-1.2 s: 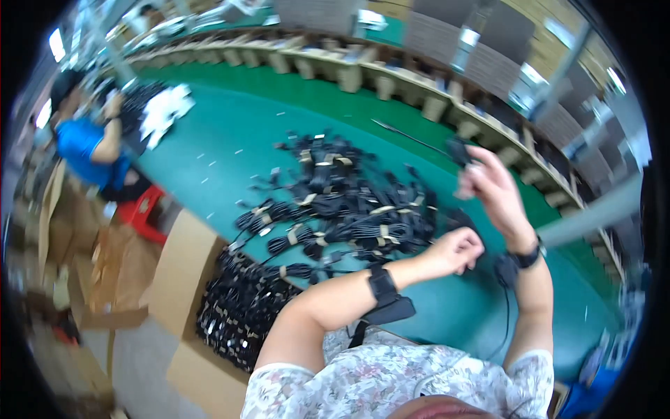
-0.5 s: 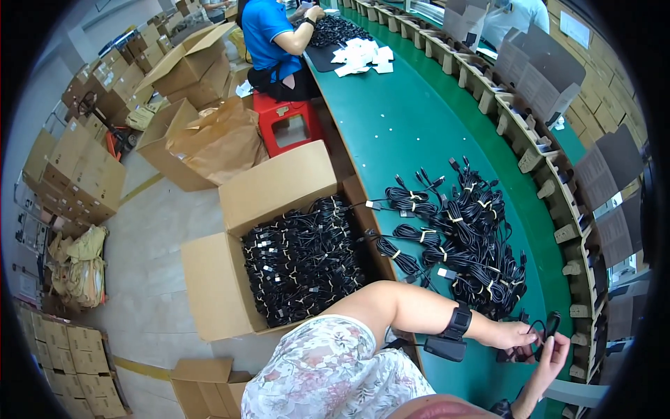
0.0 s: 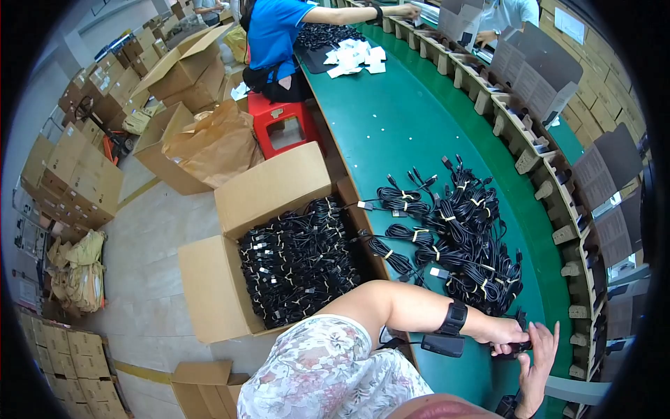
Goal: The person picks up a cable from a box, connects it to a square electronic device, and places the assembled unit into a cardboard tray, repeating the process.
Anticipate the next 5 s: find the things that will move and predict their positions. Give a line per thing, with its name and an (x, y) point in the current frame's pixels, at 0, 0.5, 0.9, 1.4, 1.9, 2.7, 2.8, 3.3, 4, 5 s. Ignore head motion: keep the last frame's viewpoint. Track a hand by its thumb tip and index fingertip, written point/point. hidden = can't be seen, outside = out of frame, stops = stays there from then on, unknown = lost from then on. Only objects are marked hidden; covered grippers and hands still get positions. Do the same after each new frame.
coiled black cable: (521, 345) (519, 349) (601, 299) (595, 274) (597, 269) (598, 262) (596, 272) (596, 272) (596, 272) hidden
flat black square device: (507, 354) (507, 354) (507, 354) (507, 354) (507, 354) (507, 354) (507, 354) (504, 341) (495, 351) (607, 247)
left hand: (529, 335)/(514, 351) (526, 342)/(516, 344) (519, 334)/(525, 315) (512, 338)/(519, 322) unknown
right hand: (525, 348)/(534, 327) (519, 352)/(528, 336) (596, 299)/(603, 292) (604, 257)/(607, 260) (599, 247)/(598, 254) (591, 273)/(596, 269) (568, 293)/(577, 287) (489, 353)/(516, 342) (490, 362)/(512, 349) (612, 249)/(611, 254)

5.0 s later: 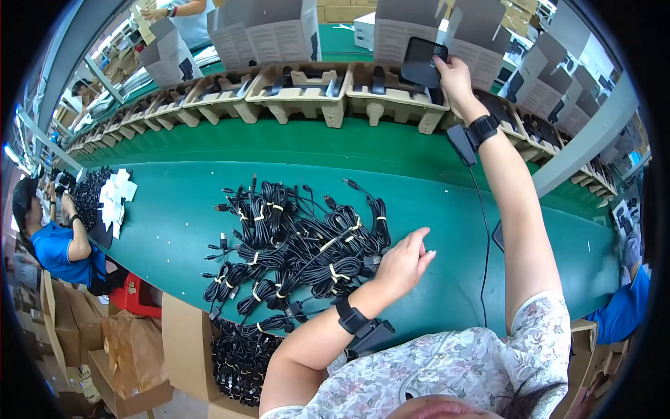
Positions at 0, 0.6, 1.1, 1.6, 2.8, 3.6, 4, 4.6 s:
flat black square device: (423, 62) (409, 81) hidden hidden hidden hidden hidden hidden
coiled black cable: hidden hidden (291, 212) (419, 168) (436, 231) (420, 78) (418, 82) (415, 88)
left hand: (429, 255)/(424, 230) (436, 251)/(431, 230) (445, 251)/(438, 237) (444, 236)/(440, 220) (429, 217)/(429, 225) (420, 233)/(413, 219) (422, 236)/(413, 224) (424, 239)/(415, 226)
right hand: (430, 56)/(434, 59) (369, 101)/(374, 99) (296, 217)/(286, 211) (413, 158)/(410, 155) (448, 235)/(441, 222) (429, 67)/(429, 60) (409, 76)/(410, 74) (406, 80)/(409, 82)

